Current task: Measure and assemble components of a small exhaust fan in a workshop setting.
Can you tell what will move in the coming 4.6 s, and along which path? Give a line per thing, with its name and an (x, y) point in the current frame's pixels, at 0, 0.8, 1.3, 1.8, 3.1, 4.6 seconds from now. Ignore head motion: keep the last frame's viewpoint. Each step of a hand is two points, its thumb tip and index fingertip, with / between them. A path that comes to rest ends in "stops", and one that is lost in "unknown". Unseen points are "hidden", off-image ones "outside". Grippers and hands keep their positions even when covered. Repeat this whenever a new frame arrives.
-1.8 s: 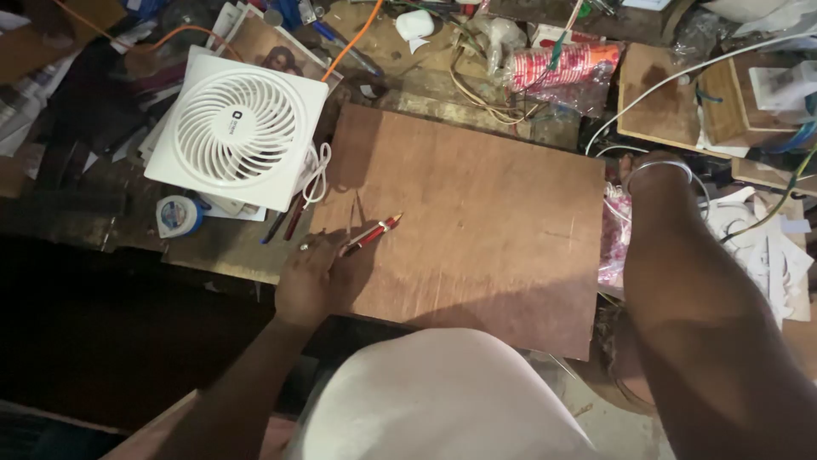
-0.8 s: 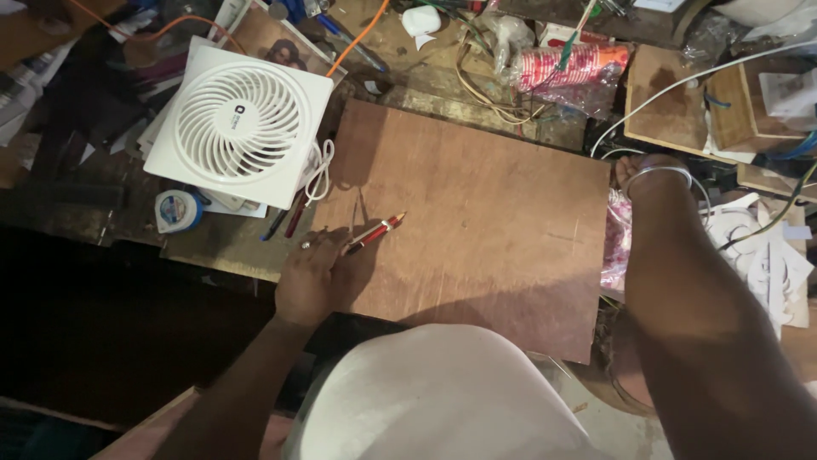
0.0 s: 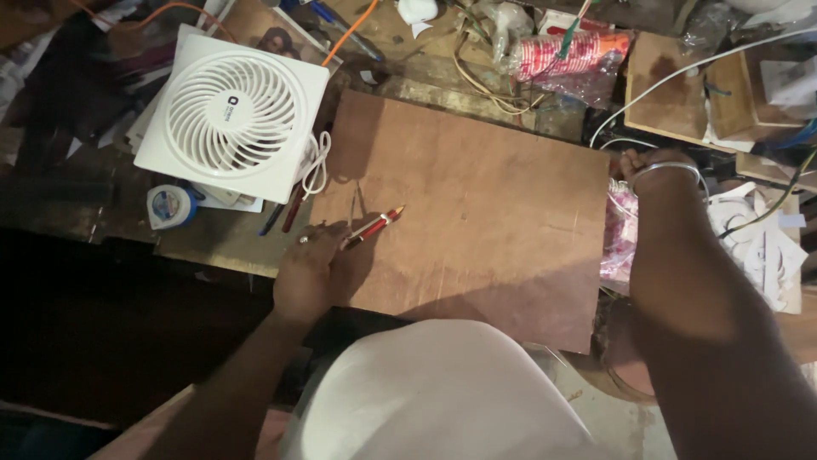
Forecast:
metal drawing compass with red pencil: (369, 229) (368, 230) (369, 232) (430, 257) (509, 197) (508, 203)
small orange pencil: hidden hidden hidden (556, 218) (514, 185) (517, 192)
left hand: (340, 251)/(346, 225) (338, 250)/(343, 227) (343, 252)/(344, 228) (401, 263)/(407, 252) (477, 212)/(481, 204) (474, 214)/(480, 206)
right hand: (652, 150)/(646, 146) (680, 155)/(656, 150) (664, 151)/(657, 145) (523, 253)/(527, 228) (505, 210)/(502, 215) (504, 213)/(500, 214)

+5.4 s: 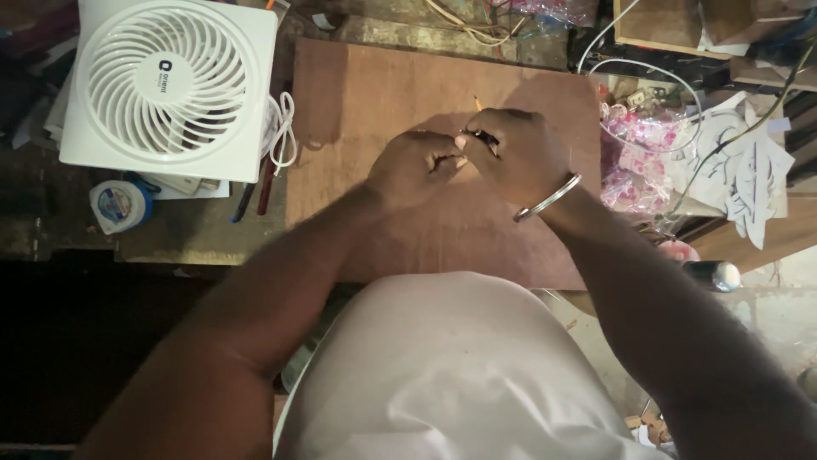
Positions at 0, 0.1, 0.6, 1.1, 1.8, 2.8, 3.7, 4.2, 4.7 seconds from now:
metal drawing compass with red pencil: (477, 138) (478, 139) (476, 139) (478, 140) (477, 141) (480, 144) (486, 150) (498, 148) (500, 142)
small orange pencil: (479, 106) (479, 107) (477, 107) (478, 108) (477, 110) (479, 113) (485, 121) (500, 121) hidden
right hand: (461, 141)/(468, 134) (461, 141)/(468, 135) (459, 141)/(468, 137) (460, 142)/(468, 140) (460, 144)/(467, 142) (461, 147)/(469, 146) (469, 150)/(474, 148) (481, 149)/(486, 149) (483, 143)/(491, 147)

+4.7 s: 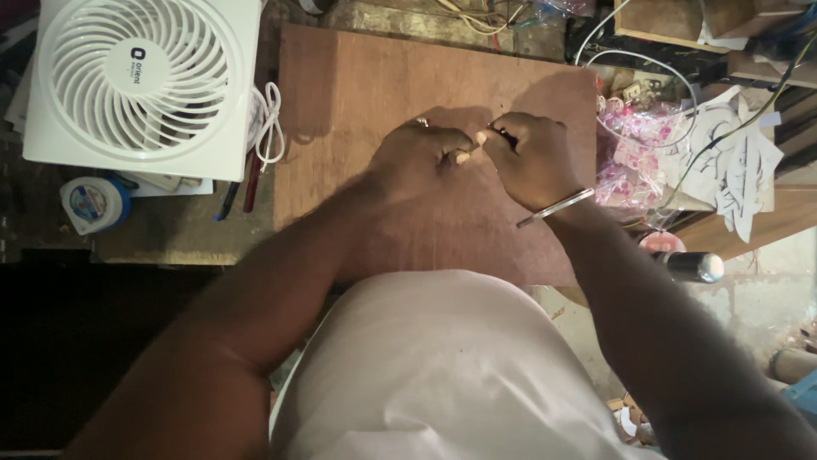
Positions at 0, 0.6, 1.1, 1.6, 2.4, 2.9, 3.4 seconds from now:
metal drawing compass with red pencil: (499, 134) (495, 134) (493, 131) (486, 131) (486, 136) (485, 126) (480, 126)
right hand: (483, 135)/(491, 139) (479, 129)/(487, 134) (476, 134)/(482, 133) (472, 139)/(476, 132) (472, 140)/(473, 132) (472, 136)/(475, 124) (473, 140)/(472, 133)

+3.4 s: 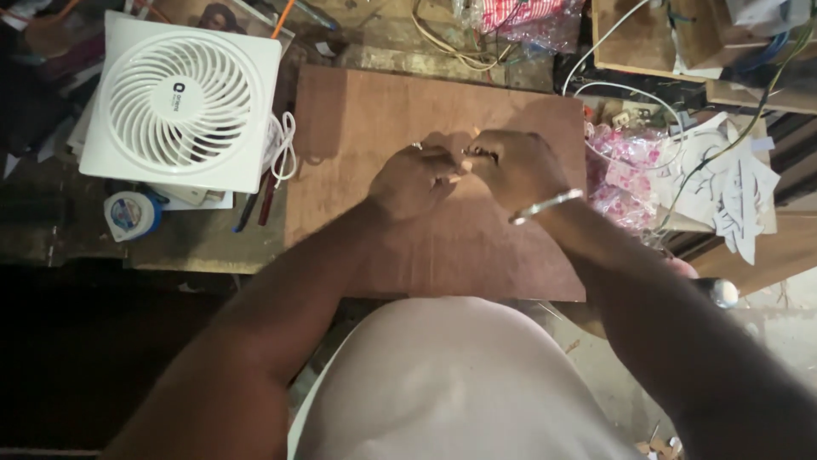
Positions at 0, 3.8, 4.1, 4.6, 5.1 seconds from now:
small orange pencil: (476, 132) hidden hidden (469, 128) (492, 135)
left hand: (452, 183)/(463, 170) (469, 182)/(472, 178) (463, 178)/(464, 171) (455, 172)/(448, 170) (453, 184)/(453, 179)
right hand: (469, 166)/(469, 160) (714, 185)/(721, 183) (628, 164)/(624, 141) (457, 162)/(455, 152) (482, 170)/(479, 160)

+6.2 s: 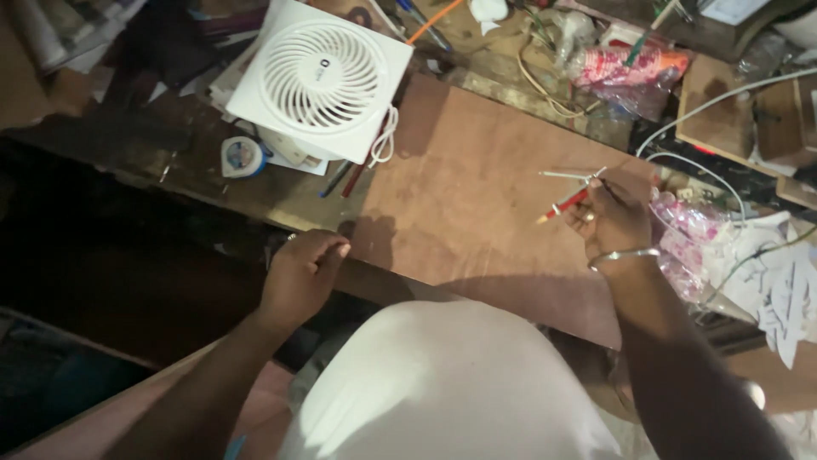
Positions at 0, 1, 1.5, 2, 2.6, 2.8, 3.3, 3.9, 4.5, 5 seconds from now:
metal drawing compass with red pencil: (573, 195) (597, 174) stops
white exhaust fan: (323, 77) (323, 77) (323, 77) (327, 81) (309, 47) (398, 54) (481, 201) (495, 208) stops
blue tape measure: (243, 156) (250, 152) (240, 155) (290, 222) (302, 288) (316, 271) (346, 203) (477, 247) (397, 220) (387, 202)
left hand: (344, 247)/(343, 242) (262, 175)/(228, 142) (261, 157)/(240, 137) (290, 213)/(289, 199) (302, 270)/(305, 268) (313, 251)/(319, 252) (360, 212)/(342, 173) (507, 287)/(464, 221) (422, 232)/(402, 198) (406, 205)/(380, 182)
right hand: (594, 183)/(592, 187) (606, 204)/(608, 190) (613, 233)/(615, 216) (381, 177)/(367, 139) (371, 36)/(383, 39) (494, 31)/(503, 29) (531, 230)/(528, 224) (568, 256)/(557, 242) (590, 232)/(584, 229) (555, 200)/(552, 200)

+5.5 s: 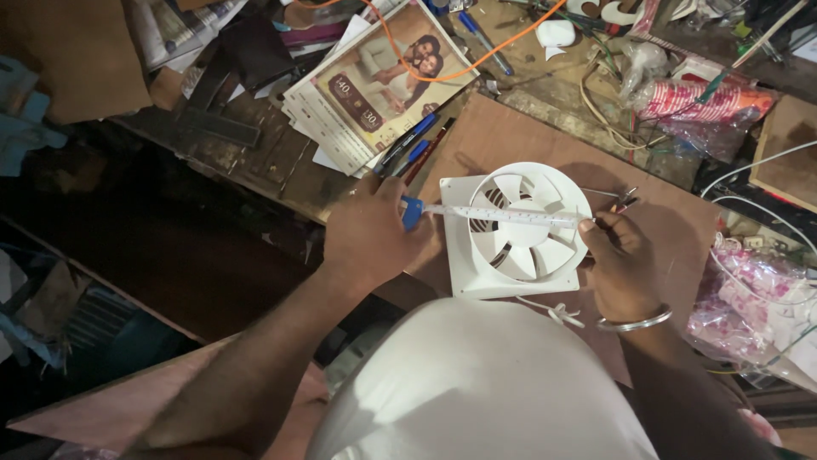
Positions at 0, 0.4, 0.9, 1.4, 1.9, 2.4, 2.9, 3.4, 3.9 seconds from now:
blue tape measure: (411, 212) (409, 211) (418, 209) (421, 263) (426, 265) (428, 265) (429, 266) (430, 275) (439, 279)
small orange pencil: hidden hidden hidden hidden (583, 165) (582, 166) (566, 162) (568, 167) (572, 170)
left hand: (426, 218)/(400, 194) (426, 215)/(397, 195) (420, 211)/(408, 199) (446, 232)/(444, 238) (446, 228)/(440, 243) (445, 232)/(438, 243) (447, 231)/(437, 245) (445, 233)/(433, 245) (454, 234)/(444, 240)
right hand: (585, 224)/(582, 218) (587, 222)/(583, 215) (588, 214)/(581, 205) (575, 205)/(567, 196) (568, 188)/(562, 186) (573, 200)/(562, 184) (561, 200)/(551, 179) (562, 210)/(552, 187) (563, 210)/(550, 189)

